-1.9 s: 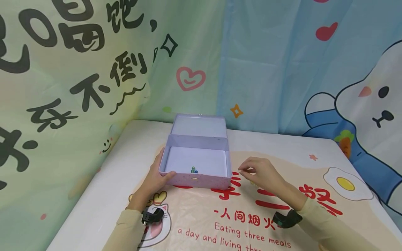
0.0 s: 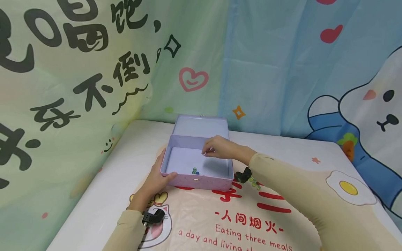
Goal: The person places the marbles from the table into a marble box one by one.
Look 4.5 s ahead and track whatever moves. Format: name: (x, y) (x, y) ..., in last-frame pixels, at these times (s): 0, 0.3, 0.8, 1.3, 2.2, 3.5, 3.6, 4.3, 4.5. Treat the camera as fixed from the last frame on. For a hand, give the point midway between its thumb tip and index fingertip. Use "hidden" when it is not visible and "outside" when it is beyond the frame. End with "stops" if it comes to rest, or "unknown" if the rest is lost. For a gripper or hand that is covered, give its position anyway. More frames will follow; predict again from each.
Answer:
clear gray-blue glass marble: (204, 154) (203, 149) (202, 144) (199, 151) (199, 159) (192, 158) stops
right hand: (209, 155) (207, 150) (206, 145) (204, 152) (204, 158) (252, 164) (256, 169) (260, 187) (261, 188)

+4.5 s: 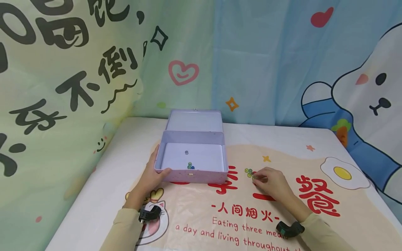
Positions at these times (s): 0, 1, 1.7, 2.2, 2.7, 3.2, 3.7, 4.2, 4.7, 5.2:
yellow-green glass marble: (253, 178) (253, 178) (252, 177) (248, 174) (242, 170) (235, 166) (223, 162) (210, 160) (202, 146) (196, 141)
right hand: (256, 178) (256, 177) (254, 177) (251, 173) (244, 170) (238, 166) (226, 163) (215, 160) (208, 146) (200, 141)

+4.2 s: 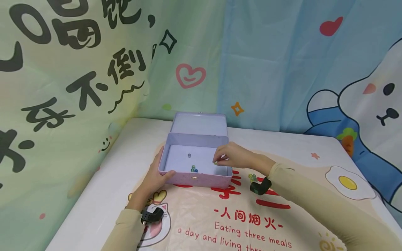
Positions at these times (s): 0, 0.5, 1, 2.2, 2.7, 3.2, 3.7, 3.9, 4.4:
yellow-green glass marble: (215, 163) (207, 149) (200, 144) (199, 154) (196, 154) stops
right hand: (220, 164) (212, 150) (205, 144) (203, 153) (201, 151) (210, 140) (238, 149) (247, 157) (258, 173)

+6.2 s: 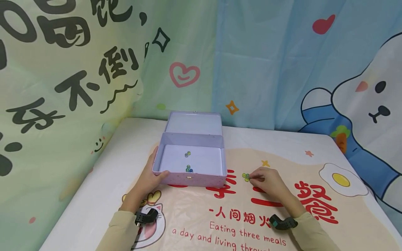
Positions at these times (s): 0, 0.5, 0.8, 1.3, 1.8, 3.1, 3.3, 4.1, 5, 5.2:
blue-tinted glass marble: (251, 179) (251, 177) (250, 173) (243, 169) (234, 164) (209, 154) (206, 153) (199, 145) (192, 147) (191, 150)
right hand: (252, 178) (253, 176) (252, 174) (246, 168) (237, 163) (214, 154) (211, 154) (205, 145) (198, 148) (197, 150)

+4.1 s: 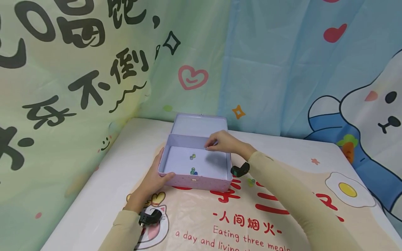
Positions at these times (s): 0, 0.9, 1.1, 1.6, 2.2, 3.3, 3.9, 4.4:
blue-tinted glass marble: (206, 148) (199, 150) (197, 152) (200, 155) (194, 155) stops
right hand: (211, 148) (203, 151) (203, 152) (204, 154) (203, 149) (246, 164) (255, 178) (256, 180)

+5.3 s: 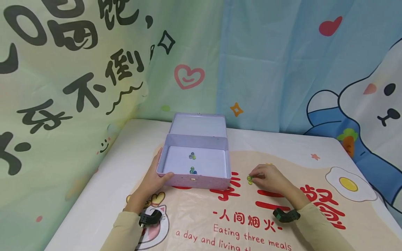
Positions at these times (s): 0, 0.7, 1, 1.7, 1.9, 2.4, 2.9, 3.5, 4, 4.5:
green glass marble: (252, 178) (253, 178) (253, 175) (245, 167) (242, 164) (232, 158) (224, 154) (214, 150) (208, 150) (205, 147)
right hand: (253, 177) (255, 177) (255, 175) (248, 167) (244, 164) (236, 158) (227, 155) (217, 151) (212, 151) (209, 147)

